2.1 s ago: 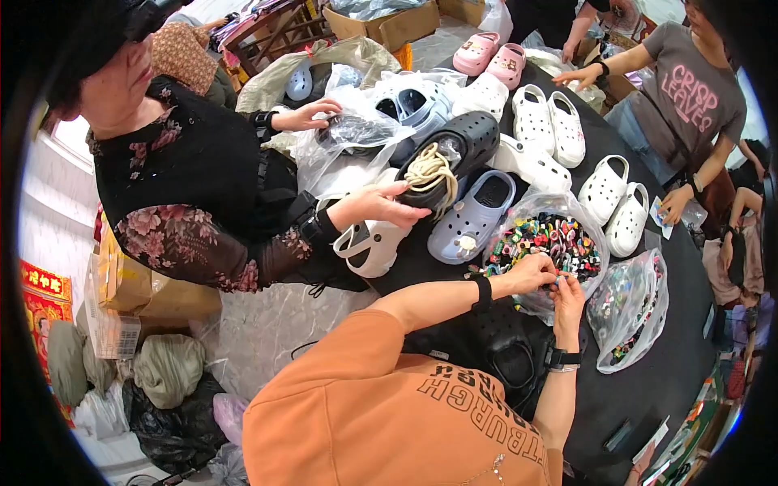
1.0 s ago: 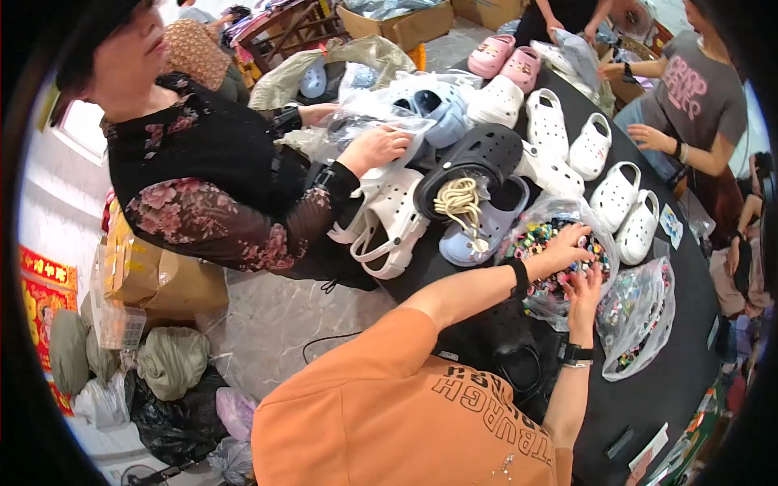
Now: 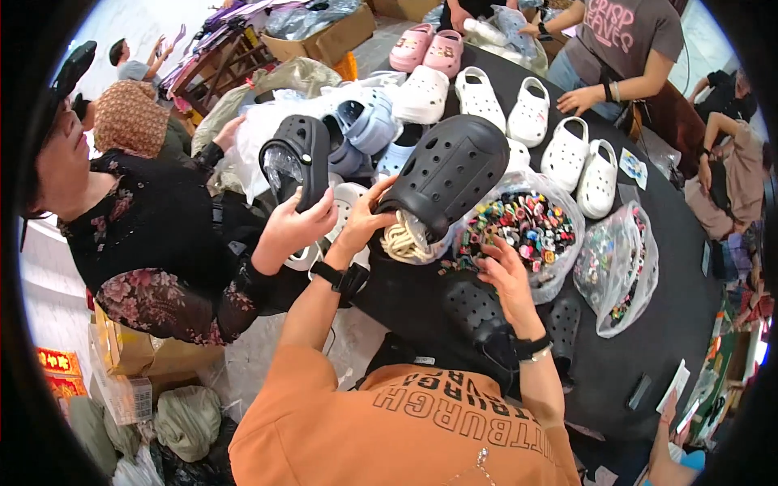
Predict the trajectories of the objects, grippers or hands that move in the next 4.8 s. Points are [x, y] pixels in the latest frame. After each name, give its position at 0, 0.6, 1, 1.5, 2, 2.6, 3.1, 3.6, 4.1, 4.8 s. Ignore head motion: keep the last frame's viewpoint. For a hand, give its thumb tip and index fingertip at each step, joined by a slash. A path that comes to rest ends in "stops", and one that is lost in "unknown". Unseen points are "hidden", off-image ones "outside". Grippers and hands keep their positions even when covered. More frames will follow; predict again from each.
black platform clog with white rivets: [444, 177] [457, 255] [469, 260] [476, 271] [491, 267] [488, 265] [483, 268] [512, 259] [519, 256] [512, 260]
bundle of cream laces: [405, 239] [409, 301] [419, 281] [430, 291] [440, 301] [419, 301] [408, 285] [380, 293] [396, 286] hidden
clear plastic shoe insert: [417, 228] [425, 287] [447, 267] [460, 276] [468, 283] [448, 273] [439, 250] [390, 269] [419, 290] [408, 305]
left hand: [398, 219]/[399, 178] [414, 284]/[419, 243] [396, 273]/[397, 244] [421, 294]/[419, 272] [447, 283]/[448, 273] [412, 269]/[414, 262] [406, 246]/[406, 240] [369, 251]/[369, 238] [405, 260]/[412, 261] [450, 268]/[455, 254]
right hand: [492, 261]/[495, 238] [503, 250]/[511, 231] [518, 250]/[513, 241] [527, 262]/[512, 251] [542, 267]/[522, 253] [544, 259]/[529, 249] [538, 260]/[526, 253] [578, 269]/[561, 257] [579, 271]/[583, 259] [560, 280]/[580, 251]

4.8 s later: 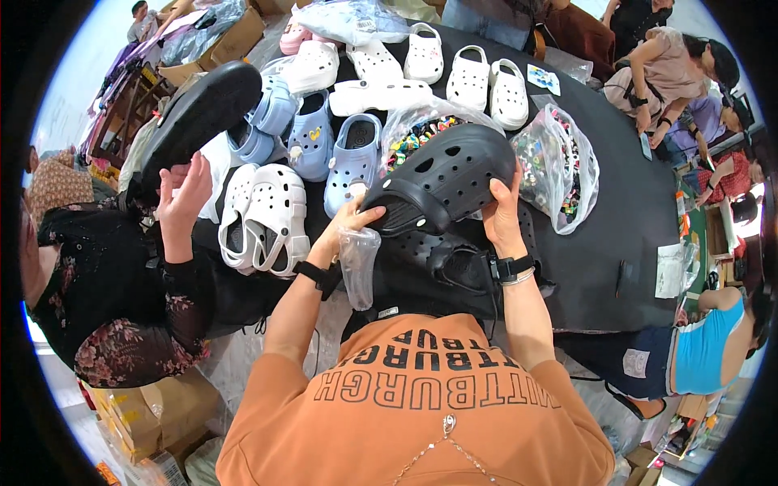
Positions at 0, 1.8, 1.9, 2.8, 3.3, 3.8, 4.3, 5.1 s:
black platform clog with white rivets: [440, 180] [413, 152] [412, 151] [407, 154] [430, 150] [472, 171] [473, 167] [423, 159]
bundle of cream laces: hidden hidden hidden [345, 264] [348, 235] [351, 209] [348, 214] hidden
clear plastic shoe insert: [359, 265] [375, 277] [381, 277] [358, 285] [354, 265] [411, 204] [410, 195] hidden
left hand: [384, 210]/[385, 198] [372, 202]/[381, 219] [377, 204]/[393, 205] [369, 216]/[360, 237] [355, 189]/[366, 194] [403, 189]/[403, 178] [400, 182]/[409, 177] [421, 192]/[418, 172]
right hand: [493, 180]/[507, 152] [395, 207]/[433, 167] [394, 212]/[434, 170] [428, 186]/[414, 185] [433, 195]/[419, 179] [502, 183]/[458, 169] [495, 188]/[449, 174] [472, 209]/[464, 190]

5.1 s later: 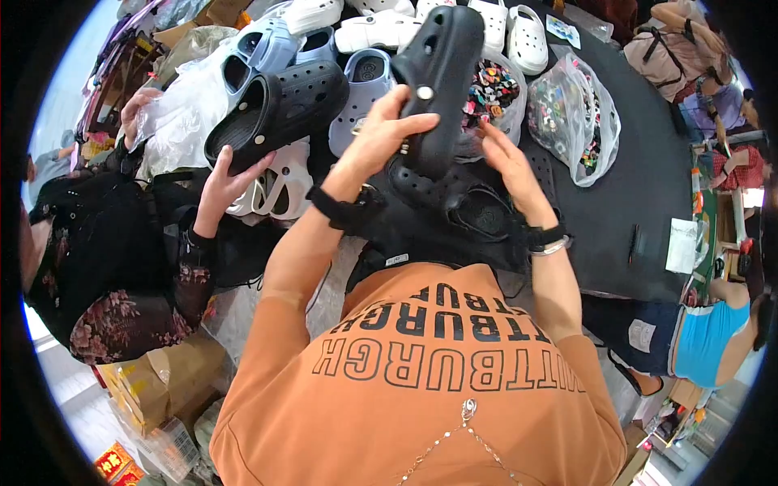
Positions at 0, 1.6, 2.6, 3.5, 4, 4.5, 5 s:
black platform clog with white rivets: [438, 87] [387, 145] [410, 215] [413, 216] [398, 219] [384, 178] [385, 135]
small black clog: [456, 200] [488, 192] [470, 219] [470, 219] [477, 219] [507, 212] [497, 210]
left hand: [436, 121]/[433, 102] [383, 207]/[374, 188] [418, 248]/[415, 240] [396, 254]/[378, 213] [367, 254]/[361, 212] [362, 212]/[375, 198] [363, 151]/[400, 158]
right hand: [489, 146]/[481, 127] [502, 238]/[505, 212] [476, 247]/[499, 229] [462, 258]/[485, 231] [482, 258]/[498, 230] [527, 229]/[533, 217] [524, 224]/[532, 193]

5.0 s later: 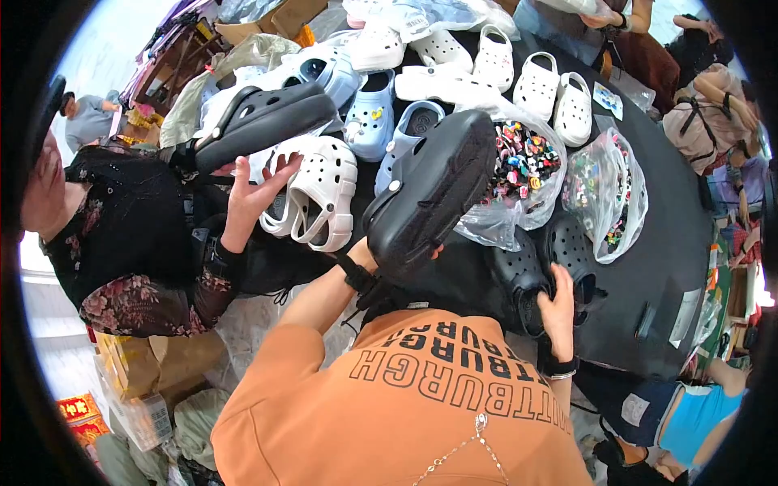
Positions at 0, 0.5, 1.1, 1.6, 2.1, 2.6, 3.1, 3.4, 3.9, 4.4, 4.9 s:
black platform clog with white rivets: [432, 192] [490, 245] [488, 247] [476, 253] [519, 237] [509, 253] [495, 239] [490, 248] [485, 265] [497, 257] [510, 247]
left hand: [409, 203]/[442, 216] [455, 253]/[468, 243] [453, 242]/[459, 218] [398, 183]/[395, 151] [444, 244]/[448, 210] [446, 223]/[451, 199] [416, 182]/[437, 186] [422, 188]/[438, 190] [425, 242]/[432, 222] [433, 221]/[438, 211] [441, 239]/[449, 215]
right hand: [543, 294]/[555, 265] [556, 231]/[536, 213] [547, 237]/[544, 219] [549, 250]/[553, 224] [586, 253]/[569, 235] [588, 269]/[572, 249] [576, 257]/[570, 239] [564, 256]/[558, 248] [560, 255]/[552, 250] [561, 252]/[559, 239] [578, 254]/[573, 242]

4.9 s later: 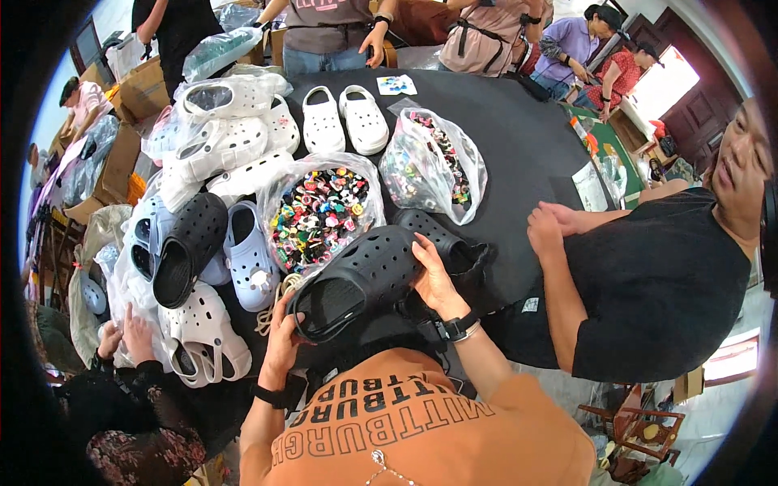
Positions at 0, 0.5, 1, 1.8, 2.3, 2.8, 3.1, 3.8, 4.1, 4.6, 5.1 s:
black platform clog with white rivets: [359, 282] [383, 272] [388, 267] [293, 245] [294, 247] [315, 249] [339, 271] [367, 276] stops
small black clog: hidden hidden hidden [392, 286] [397, 304] [417, 279] [420, 271] [422, 260] [420, 259] stops
left hand: [301, 314]/[299, 291] [346, 325]/[348, 293] [359, 324]/[345, 289] [290, 309]/[275, 288] [289, 307]/[277, 288] [303, 310]/[289, 286] [323, 329]/[304, 303] [353, 332]/[337, 312] [358, 336]/[341, 311] [353, 334]/[337, 300] [353, 332]/[336, 291]
right hand: [418, 244]/[413, 236] [445, 231]/[443, 220] [441, 240]/[435, 232] [407, 294]/[399, 304] [415, 307]/[411, 321] [437, 292]/[423, 291] [428, 269]/[413, 268] [417, 258]/[406, 258] [416, 260]/[405, 260] [419, 260]/[405, 258] [431, 260]/[410, 257]

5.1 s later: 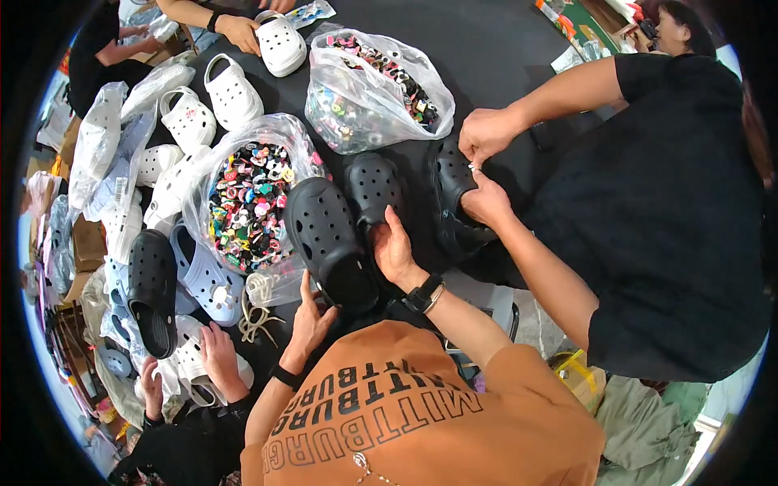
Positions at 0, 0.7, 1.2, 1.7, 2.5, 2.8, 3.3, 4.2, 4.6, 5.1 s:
left hand: [335, 309]/[303, 271] [331, 309]/[302, 269] [330, 307]/[301, 268] [333, 305]/[302, 266] [322, 294]/[307, 267] [322, 295]/[308, 268] [324, 290]/[309, 263] [330, 289]/[316, 264] [328, 292]/[312, 267] [318, 284]/[307, 266]

